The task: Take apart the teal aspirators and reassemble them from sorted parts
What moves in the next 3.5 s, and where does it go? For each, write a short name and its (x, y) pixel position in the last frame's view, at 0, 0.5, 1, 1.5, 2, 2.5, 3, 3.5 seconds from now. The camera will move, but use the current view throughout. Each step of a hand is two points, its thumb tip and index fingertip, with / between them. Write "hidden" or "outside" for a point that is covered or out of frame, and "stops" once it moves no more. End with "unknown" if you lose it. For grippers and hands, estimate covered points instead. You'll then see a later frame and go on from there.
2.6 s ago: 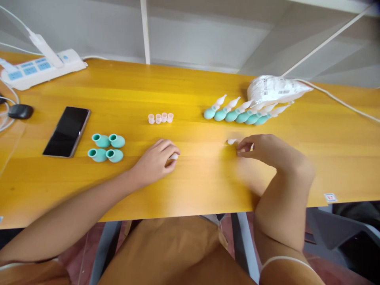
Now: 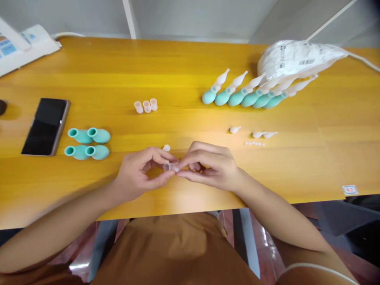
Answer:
white pointed nozzle tip: (167, 148) (167, 148) (167, 148) (167, 148) (167, 148) (165, 151) (180, 142) (177, 148)
translucent pink tube: (169, 167) (169, 164) (171, 160) (170, 160) (167, 161) (154, 145) (159, 148) (166, 151)
left hand: (173, 174)/(168, 169) (173, 169)/(165, 167) (171, 161)/(162, 165) (173, 160)/(164, 167) (165, 153)/(160, 158) (158, 145)/(155, 144) (159, 144)/(159, 144) (168, 152)/(164, 150)
right hand: (179, 177)/(177, 171) (177, 173)/(175, 165) (178, 167)/(175, 158) (177, 167)/(175, 162) (188, 147)/(177, 141) (168, 155)/(163, 148) (181, 145)/(180, 143) (180, 153)/(180, 146)

